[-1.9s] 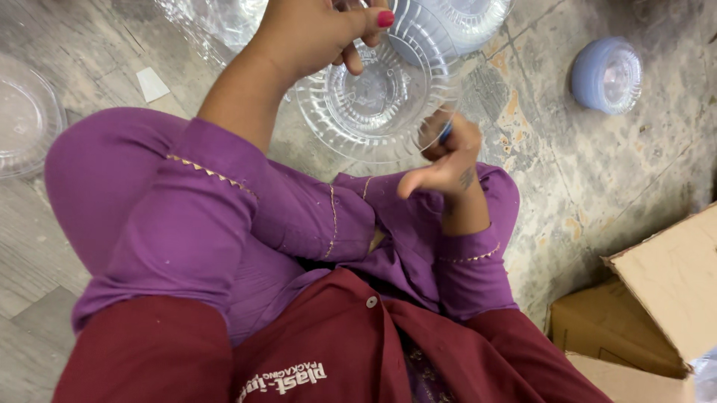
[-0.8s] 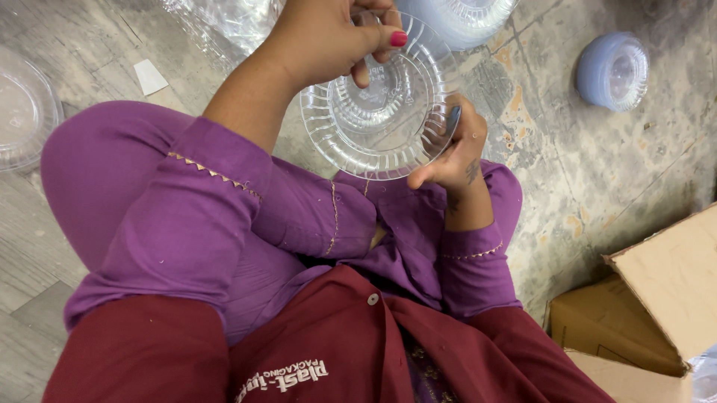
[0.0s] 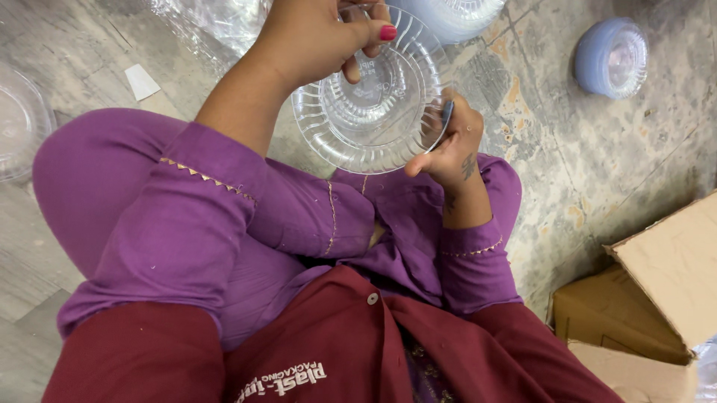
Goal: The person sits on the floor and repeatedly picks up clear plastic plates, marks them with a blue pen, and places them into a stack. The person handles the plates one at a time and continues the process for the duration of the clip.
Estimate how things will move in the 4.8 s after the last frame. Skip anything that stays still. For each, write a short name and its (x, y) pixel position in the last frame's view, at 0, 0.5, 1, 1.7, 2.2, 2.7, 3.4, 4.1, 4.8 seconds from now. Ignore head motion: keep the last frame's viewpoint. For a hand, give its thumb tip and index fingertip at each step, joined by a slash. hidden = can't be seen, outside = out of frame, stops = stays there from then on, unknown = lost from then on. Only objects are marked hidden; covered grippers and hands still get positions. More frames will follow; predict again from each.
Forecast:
clear plastic plate: (372, 90) (372, 89) (382, 91) (376, 92) (385, 86) (382, 75) (404, 44) (452, 10) hidden
blue pen-like cutter: (446, 113) (445, 113) (465, 111) (451, 111) (455, 108) (449, 111) (446, 103) (449, 103) (411, 83)
left hand: (386, 26)/(380, 30) (379, 21)/(377, 25) (395, 24)/(386, 32) (375, 28)/(368, 37) (376, 28)/(367, 43) (366, 14)/(361, 29) outside/(363, 7) (361, 19)/(343, 15) (353, 47)/(313, 62)
right hand: (413, 169)/(434, 117) (409, 165)/(434, 122) (422, 171)/(449, 113) (435, 153)/(441, 128) (416, 167)/(441, 115) (414, 146)/(439, 119) (424, 110)/(431, 104) (468, 45)/(456, 71) (397, 59)/(406, 46)

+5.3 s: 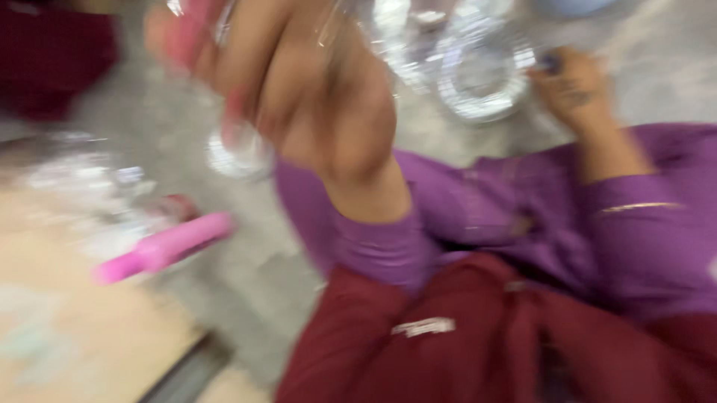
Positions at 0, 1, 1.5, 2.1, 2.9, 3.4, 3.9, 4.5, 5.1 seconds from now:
clear plastic plate: (484, 71) (484, 71) (484, 71) (484, 71) (484, 71) (484, 71) (475, 77) (483, 60) (486, 147)
blue pen-like cutter: (549, 64) (316, 197) (262, 200) (247, 182) (538, 86) (500, 61) (517, 44) (574, 75) (583, 91)
left hand: (184, 13)/outside (53, 149)/(93, 120) (75, 157)/(107, 127) (54, 163)/(84, 126) outside (440, 60)/(414, 38) (433, 45)/(444, 39) (456, 6)/outside (518, 69)/(533, 56)
right hand: (514, 48)/(537, 35) (92, 250)/(127, 250) (108, 234)/(144, 227) (156, 261)/(119, 216) (521, 77)/(528, 63) (508, 69)/(510, 50) (480, 63)/(504, 33) (597, 10)/(563, 19) (601, 146)/(568, 110)

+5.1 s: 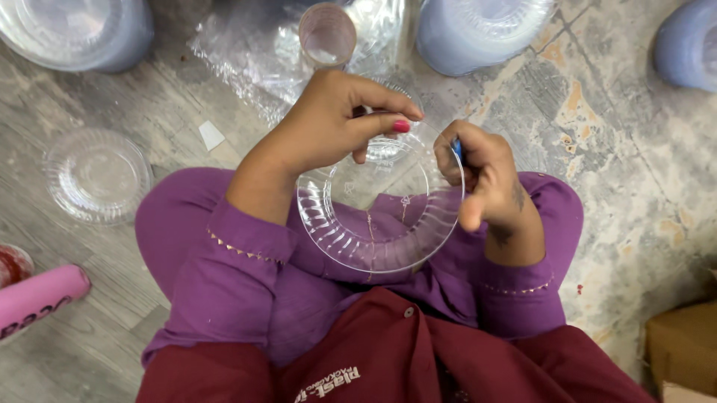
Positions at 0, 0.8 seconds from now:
left hand: (405, 125)/(417, 114) (406, 103)/(405, 106)
right hand: (472, 203)/(448, 162) (465, 256)/(451, 153)

